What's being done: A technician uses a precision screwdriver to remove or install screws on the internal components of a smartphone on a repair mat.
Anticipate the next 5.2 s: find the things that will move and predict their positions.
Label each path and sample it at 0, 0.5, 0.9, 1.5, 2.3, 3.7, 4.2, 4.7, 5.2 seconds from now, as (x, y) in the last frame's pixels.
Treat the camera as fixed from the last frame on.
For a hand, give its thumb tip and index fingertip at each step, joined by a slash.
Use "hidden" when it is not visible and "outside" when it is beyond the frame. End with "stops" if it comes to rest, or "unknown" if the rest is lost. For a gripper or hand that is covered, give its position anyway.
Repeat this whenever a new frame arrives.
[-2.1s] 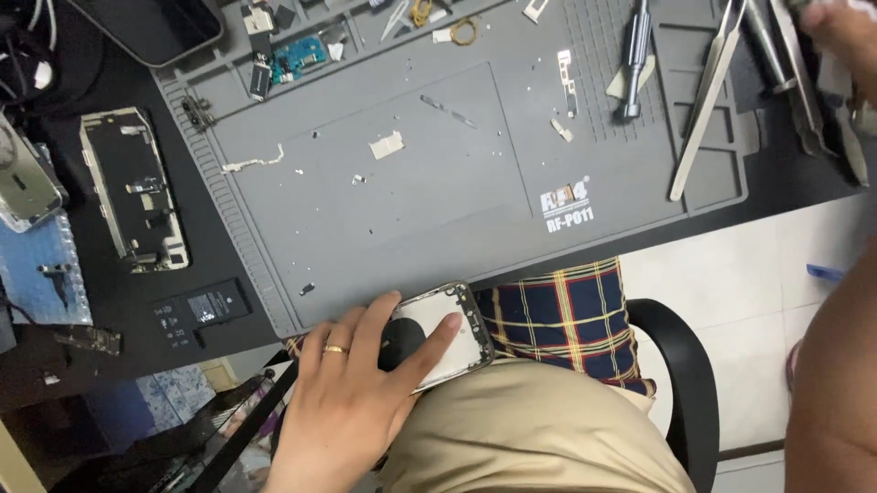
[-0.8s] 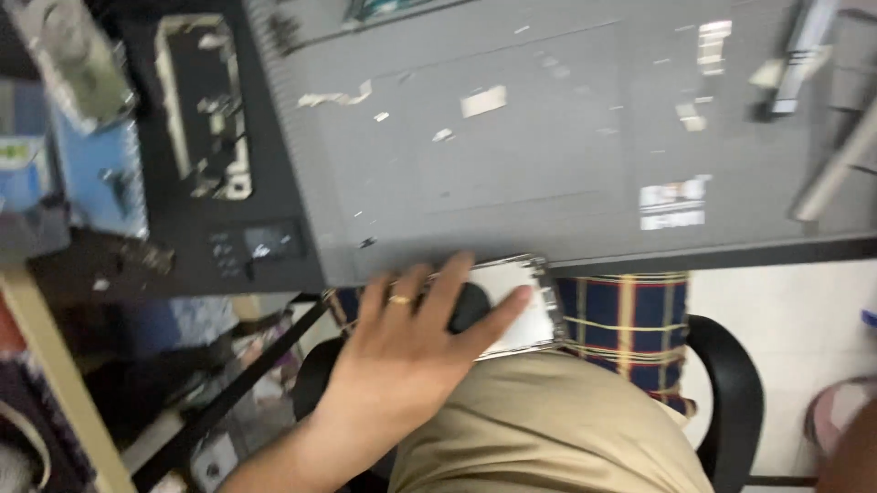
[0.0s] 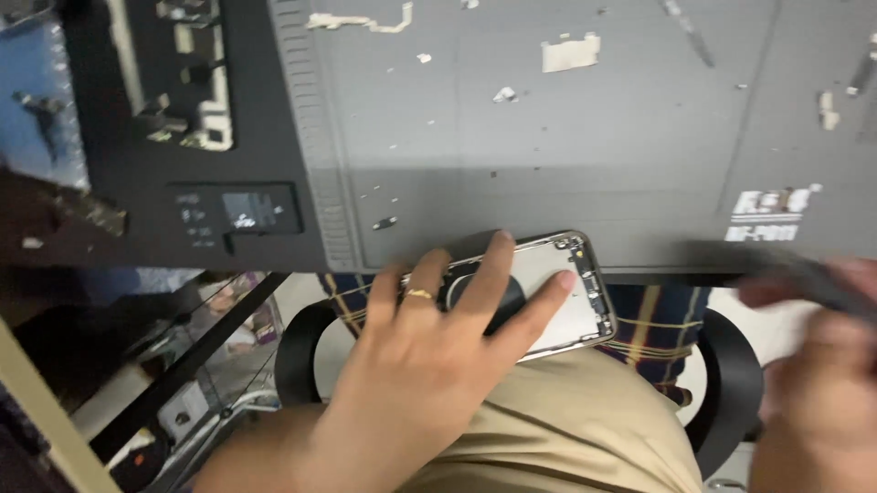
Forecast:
silver phone housing with black charging coil: (496, 301) (535, 296) (567, 282) (566, 276) (563, 280) (565, 276) (560, 278) (559, 282) (556, 284)
gray precision screwdriver: (815, 281) (786, 320) (794, 286) (788, 243) (742, 237) (826, 258) (819, 273) (729, 329) (715, 324)
left hand: (469, 317)/(562, 280) (507, 308)/(596, 278) (553, 293)/(622, 264) (563, 287)/(623, 259) (552, 291)/(618, 261) (547, 285)/(620, 256) (546, 288)/(616, 257) (558, 288)/(597, 231) (542, 286)/(606, 235)
right hand: (842, 308)/(753, 302) (750, 298)/(767, 260) (745, 250)/(787, 225) (737, 214)/(781, 189) (742, 219)/(726, 220) (802, 250)/(807, 223) (798, 275)/(810, 241) (690, 320)/(720, 283) (677, 317)/(707, 279)

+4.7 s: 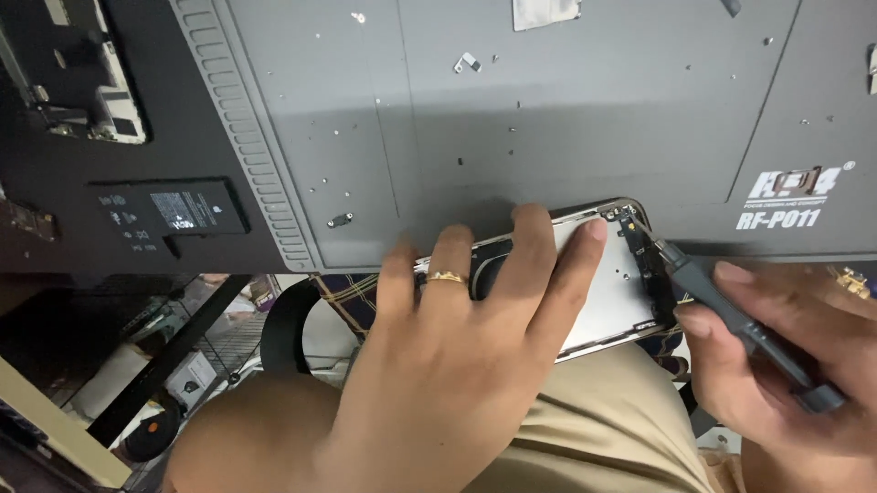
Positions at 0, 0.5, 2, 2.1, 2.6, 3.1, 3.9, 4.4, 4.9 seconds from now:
silver phone housing with black charging coil: (541, 285) (538, 286) (535, 289) (534, 289) (535, 289) (532, 293) (558, 293) stops
gray precision screwdriver: (740, 322) (724, 317) (705, 261) (709, 260) (722, 264) (711, 275) (857, 206) (847, 162) (839, 204)
left hand: (541, 292)/(588, 222) (522, 288)/(599, 226) (521, 298)/(591, 218) (526, 297)/(587, 219) (526, 298)/(586, 222) (524, 293)/(563, 228) (539, 297)/(579, 228) stops
right hand: (695, 310)/(733, 269) (681, 307)/(718, 266) (691, 273)/(714, 255) (670, 271)/(724, 245) (688, 271)/(771, 304) (695, 268)/(729, 260) (812, 232)/(789, 242) (826, 159)/(861, 141) (803, 196)/(862, 177)

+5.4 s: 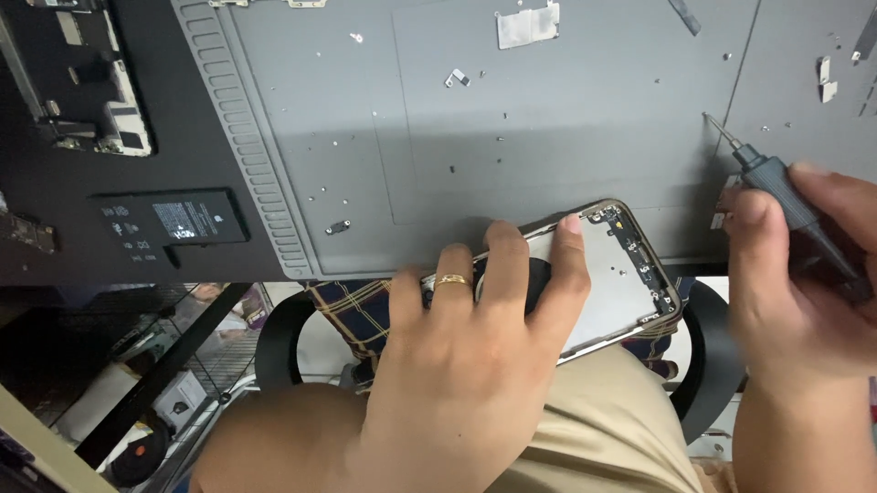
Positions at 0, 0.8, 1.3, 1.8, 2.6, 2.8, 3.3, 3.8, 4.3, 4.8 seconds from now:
silver phone housing with black charging coil: (550, 290) (549, 291) (547, 291) (539, 289) (536, 287) (535, 288) (532, 288) stops
gray precision screwdriver: (792, 208) (757, 198) (754, 204) (683, 290) (680, 290) (680, 290) (665, 276) (685, 285) (682, 290) (683, 292)
left hand: (522, 289)/(562, 230) (522, 289)/(563, 230) (525, 288)/(562, 232) (532, 282)/(559, 228) (537, 276)/(559, 228) (533, 279)/(559, 229) (532, 283)/(554, 227) (533, 276)/(550, 231) stops
right hand: (758, 193)/(801, 182) (743, 194)/(772, 199) (740, 208)/(773, 204) (671, 312)/(700, 297) (665, 308)/(691, 268) (662, 308)/(684, 267) (656, 294)/(674, 255) (651, 305)/(692, 242) (644, 289)/(668, 342) (635, 290)/(703, 369)

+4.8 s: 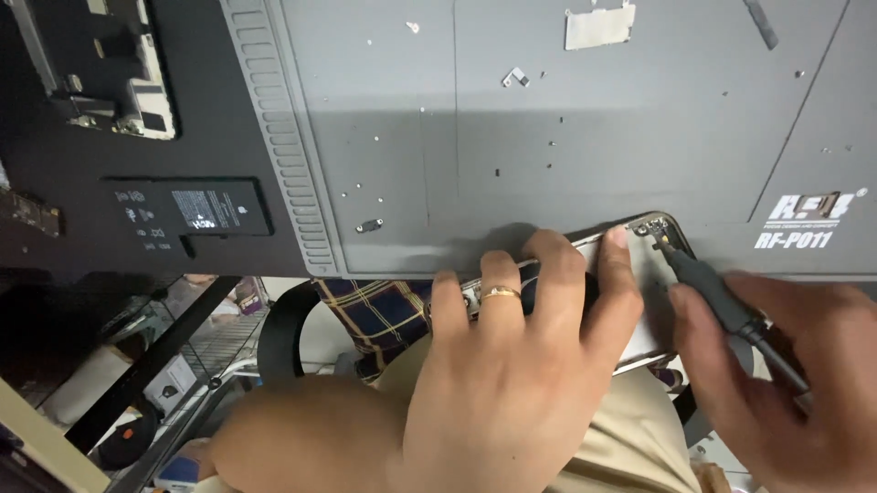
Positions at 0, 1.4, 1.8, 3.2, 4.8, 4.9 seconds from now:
silver phone housing with black charging coil: (578, 301) (621, 368) outside (572, 380) (659, 313) (659, 313)
gray precision screwdriver: (729, 310) (855, 320) hidden (658, 398) hidden hidden
left hand: (587, 283)/(608, 240) (565, 307)/(586, 244) (672, 396)/(694, 384) (536, 418)/(546, 404) (500, 320)/(555, 291) (429, 386)/(466, 344)
right hand: (678, 304)/(746, 388) (808, 312)/(861, 285) unknown

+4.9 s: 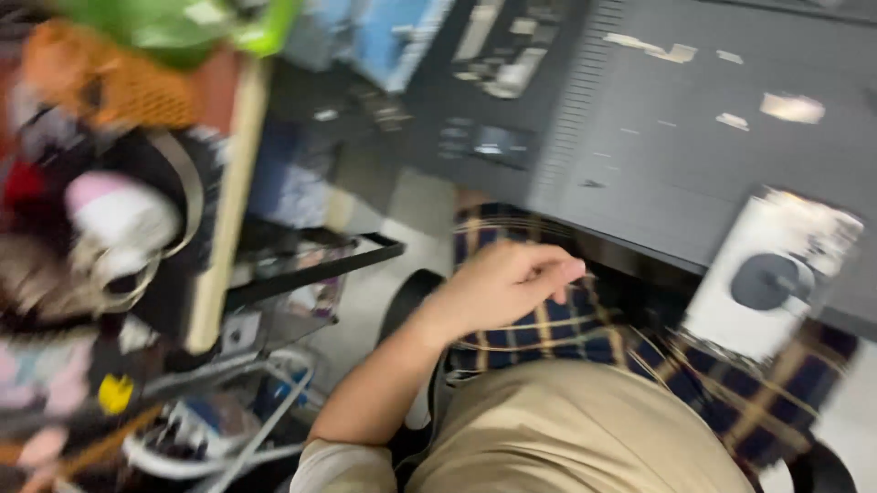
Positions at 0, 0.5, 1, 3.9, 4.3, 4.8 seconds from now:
gray precision screwdriver: hidden hidden hidden (685, 475) (673, 463) (668, 451)
dark gray phone housing with black charging coil: hidden outside (318, 49) (660, 354) (666, 355) (659, 349)
left hand: (576, 265)/(586, 278) outside/(279, 23) (307, 143)/(347, 134) (604, 296)/(673, 376) (604, 297)/(683, 353) (607, 295)/(675, 359)

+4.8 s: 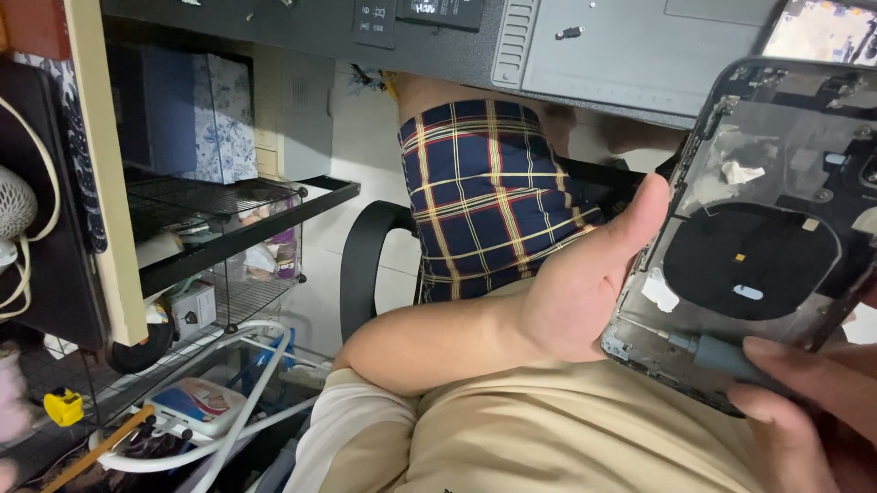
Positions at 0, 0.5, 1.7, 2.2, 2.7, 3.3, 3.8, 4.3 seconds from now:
gray precision screwdriver: (733, 362) (734, 359) (729, 337) (732, 349) (728, 342) (729, 344) (734, 337) (729, 332)
dark gray phone housing with black charging coil: (751, 244) (751, 244) (741, 229) (752, 244) (743, 238) (745, 236) (739, 229) (736, 217)
left hand: (653, 179)/(770, 254) (654, 177)/(773, 272) (657, 174)/(772, 254) (667, 181)/(783, 256) (659, 179)/(772, 248) (666, 180)/(776, 259) (662, 174)/(768, 242) (653, 169)/(765, 233)
right hand: (753, 398)/(757, 344) (759, 390)/(756, 347) (712, 363)/(743, 308) (738, 368)/(739, 331) (711, 364)/(738, 310) (696, 375)/(737, 321) (697, 361)/(724, 307) (706, 345)/(721, 299)

